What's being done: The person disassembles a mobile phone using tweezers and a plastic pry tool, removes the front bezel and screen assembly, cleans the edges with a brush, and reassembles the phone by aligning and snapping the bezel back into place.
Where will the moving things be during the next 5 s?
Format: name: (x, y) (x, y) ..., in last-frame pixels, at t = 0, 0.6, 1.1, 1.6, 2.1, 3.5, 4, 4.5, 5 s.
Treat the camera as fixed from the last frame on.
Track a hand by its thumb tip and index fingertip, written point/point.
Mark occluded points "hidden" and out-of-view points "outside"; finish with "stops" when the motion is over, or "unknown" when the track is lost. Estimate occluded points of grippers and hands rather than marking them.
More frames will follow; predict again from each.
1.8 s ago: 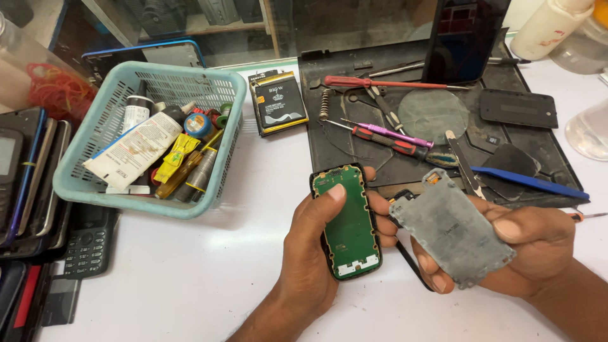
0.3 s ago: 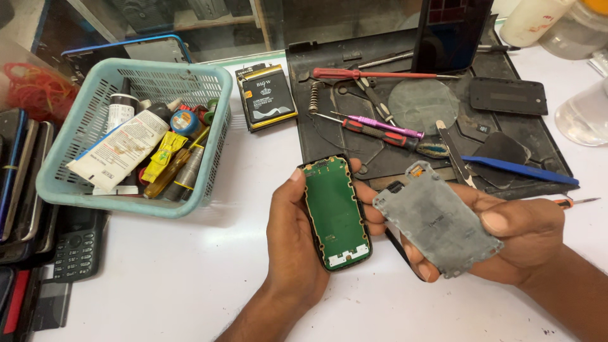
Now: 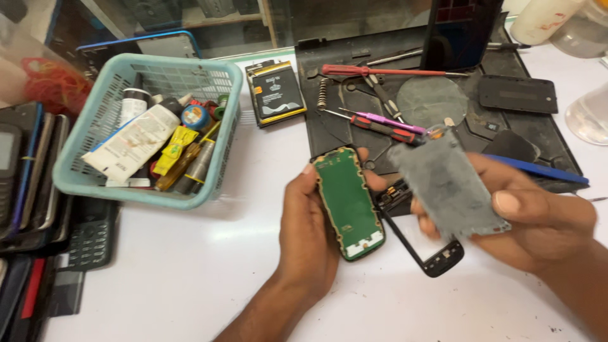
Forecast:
phone body with green circuit board: (348, 203) (406, 195) (415, 195) (417, 199) (415, 198) (387, 205) (412, 229) (422, 223) (424, 225)
LCD screen with metal backing: (447, 187) (437, 190) (429, 198) (428, 199) (426, 198) (387, 205) (414, 230) (426, 228) (427, 228)
left hand: (310, 169)/(363, 156) (399, 214)/(393, 147) (406, 223)/(391, 139) (411, 226)/(393, 140) (402, 226)/(393, 142) (352, 177)/(410, 189) (401, 205)/(429, 229) (413, 216)/(438, 235) (416, 219)/(437, 228)
right hand: (504, 205)/(426, 181) (458, 232)/(457, 175) (452, 245)/(448, 186) (449, 246)/(446, 188) (448, 244)/(444, 188) (410, 241)/(406, 234) (457, 205)/(440, 180) (449, 213)/(437, 192) (448, 220)/(437, 198)

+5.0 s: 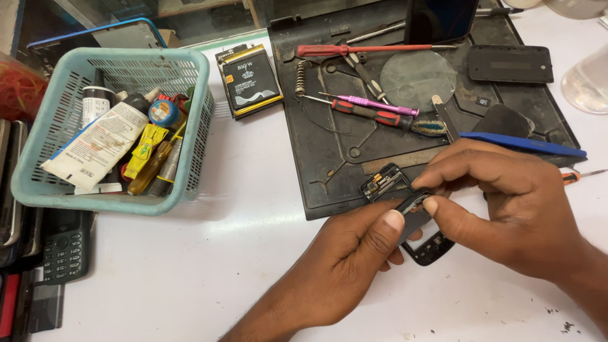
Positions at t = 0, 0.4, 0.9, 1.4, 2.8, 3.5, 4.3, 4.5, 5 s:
phone body with green circuit board: (409, 217) (409, 216) (410, 215) (411, 216) (396, 236) (402, 247) (388, 256) (388, 255) (377, 224)
LCD screen with metal backing: (412, 220) (413, 220) (413, 219) (413, 220) (396, 238) (402, 248) (388, 257) (387, 256) (376, 224)
left hand: (396, 214)/(424, 218) (397, 215)/(418, 230) (397, 217)/(420, 224) (399, 218)/(417, 229) (384, 200)/(421, 230) (386, 201)/(425, 231) (377, 196)/(409, 254) (373, 194)/(408, 252) (348, 181)/(405, 211)
right hand: (434, 209)/(423, 186) (430, 215)/(425, 192) (432, 217)/(425, 196) (431, 220)/(421, 199) (443, 208)/(418, 185) (440, 206)/(425, 194) (427, 222)/(420, 214) (428, 220)/(421, 212) (445, 183)/(427, 165)

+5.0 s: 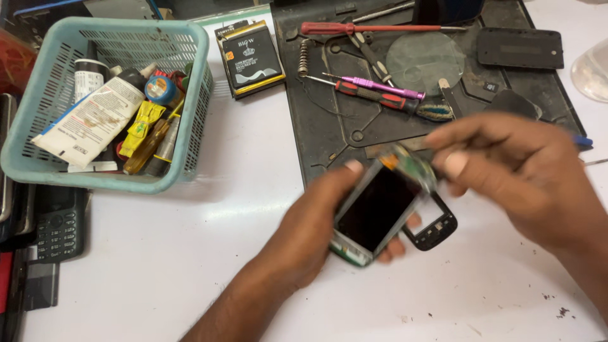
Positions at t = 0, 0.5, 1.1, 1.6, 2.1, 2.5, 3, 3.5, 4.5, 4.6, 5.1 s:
phone body with green circuit board: (381, 206) (332, 151) (333, 151) (332, 153) (321, 155) (326, 160) (337, 170) (355, 184) (406, 235) stops
LCD screen with metal backing: (380, 206) (332, 153) (334, 150) (333, 153) (323, 154) (328, 157) (340, 168) (360, 183) (414, 238) (417, 237) (420, 233)
black front bezel: (425, 217) (425, 217) (421, 226) (440, 242) (409, 339) (412, 314) (420, 302) (534, 273) (466, 317) (461, 328) outside
left hand: (352, 161)/(410, 194) (294, 132)/(352, 126) (290, 136)/(341, 120) (288, 141)/(339, 115) (274, 143)/(326, 115) (282, 148)/(326, 122) (298, 163)/(336, 126) (323, 181)/(361, 138) (409, 265)/(414, 172) (412, 268)/(413, 174) (411, 268)/(410, 170)
right hand: (452, 165)/(434, 147) (444, 149)/(450, 128) (410, 246)/(441, 172) (435, 243)/(454, 169) (434, 274)/(427, 246) (429, 294)/(427, 267) (436, 297)/(439, 234) (586, 255)/(494, 213) (444, 277)/(459, 202) (438, 282)/(452, 206) (431, 286)/(442, 209)

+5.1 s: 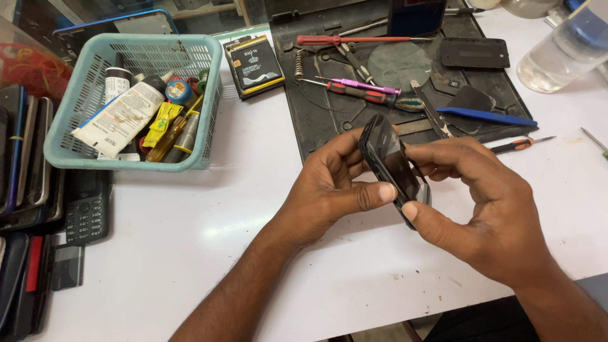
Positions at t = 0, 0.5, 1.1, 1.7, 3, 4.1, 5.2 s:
phone body with green circuit board: (388, 175) (389, 175) (388, 175) (391, 176) (393, 178) (394, 168) (408, 170)
black front bezel: (397, 171) (399, 171) (397, 171) (398, 172) (400, 174) (402, 166) (417, 165)
left hand: (390, 193)/(388, 132) (393, 198)/(391, 135) (395, 198)/(392, 136) (396, 197)/(392, 141) (398, 199)/(393, 144) (400, 198)/(394, 142) (387, 167)/(378, 119)
right hand: (407, 210)/(411, 153) (408, 211)/(410, 155) (408, 214)/(409, 157) (409, 214)/(407, 157) (410, 217)/(409, 160) (413, 214)/(410, 160) (421, 187)/(425, 163)

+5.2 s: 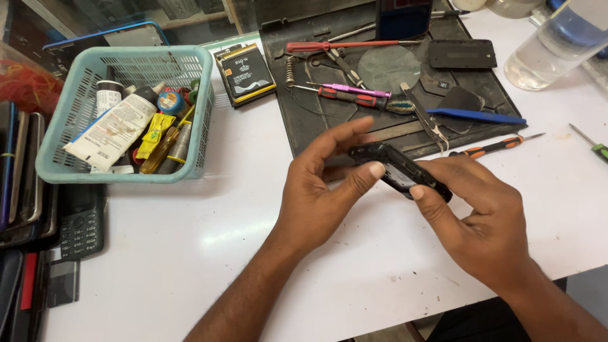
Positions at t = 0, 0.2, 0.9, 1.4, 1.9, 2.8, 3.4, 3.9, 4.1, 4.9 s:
phone body with green circuit board: (399, 173) (400, 180) (406, 182) (408, 180) (408, 174) (415, 167) (414, 176) (418, 178) (409, 180) (396, 173)
black front bezel: (408, 168) (407, 176) (407, 177) (407, 176) (406, 170) (409, 181) (408, 183) (414, 181) (407, 179) (397, 172)
left hand: (378, 171)/(367, 124) (380, 171)/(388, 148) (386, 177)/(388, 157) (381, 176)/(386, 159) (368, 161)/(373, 145) (407, 199)/(412, 155) (398, 186)/(400, 167) (395, 181)/(378, 141) (389, 174)/(389, 151) (398, 185)/(390, 146)
right hand: (412, 190)/(415, 165) (411, 196)/(411, 170) (412, 190)/(415, 165) (414, 191)/(418, 166) (430, 186)/(432, 165) (459, 156)/(428, 160) (421, 192)/(431, 161) (418, 189)/(425, 168) (428, 171)/(425, 160) (398, 207)/(409, 167)

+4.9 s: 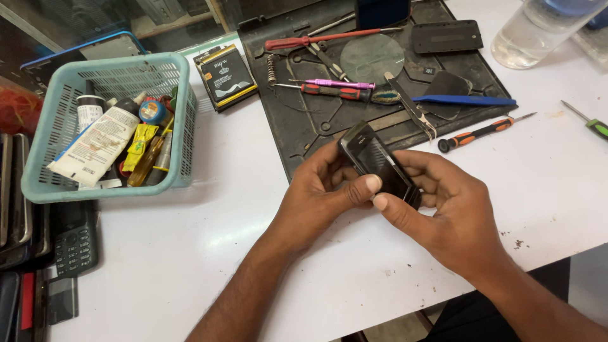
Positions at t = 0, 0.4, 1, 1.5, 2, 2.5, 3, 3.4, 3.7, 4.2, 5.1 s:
phone body with green circuit board: (377, 168) (371, 170) (366, 172) (367, 181) (292, 136) (268, 129) (254, 127) (261, 129) (268, 129) (275, 132) (279, 131)
LCD screen with metal backing: (382, 167) (378, 171) (371, 171) (331, 152) (293, 135) (268, 128) (254, 126) (261, 128) (267, 128) (275, 132) (279, 129)
black front bezel: (382, 166) (382, 166) (386, 167) (399, 164) (386, 209) (370, 208) stops
left hand: (377, 182)/(370, 141) (377, 187)/(371, 150) (372, 180)/(365, 153) (368, 176)/(368, 148) (253, 118)/(300, 108) (225, 112)/(269, 100) (219, 116)/(254, 101) (227, 118)/(260, 102) (235, 116)/(269, 102) (245, 118)/(278, 105) (250, 115)/(282, 105)
right hand: (381, 203)/(392, 161) (380, 209)/(393, 167) (381, 216)/(396, 157) (406, 205)/(405, 155) (399, 244)/(403, 187) (389, 242)/(391, 195) (411, 206)/(415, 183) (413, 196)/(414, 189) (416, 196)/(418, 190) (497, 127)/(480, 116) (481, 113)/(461, 106)

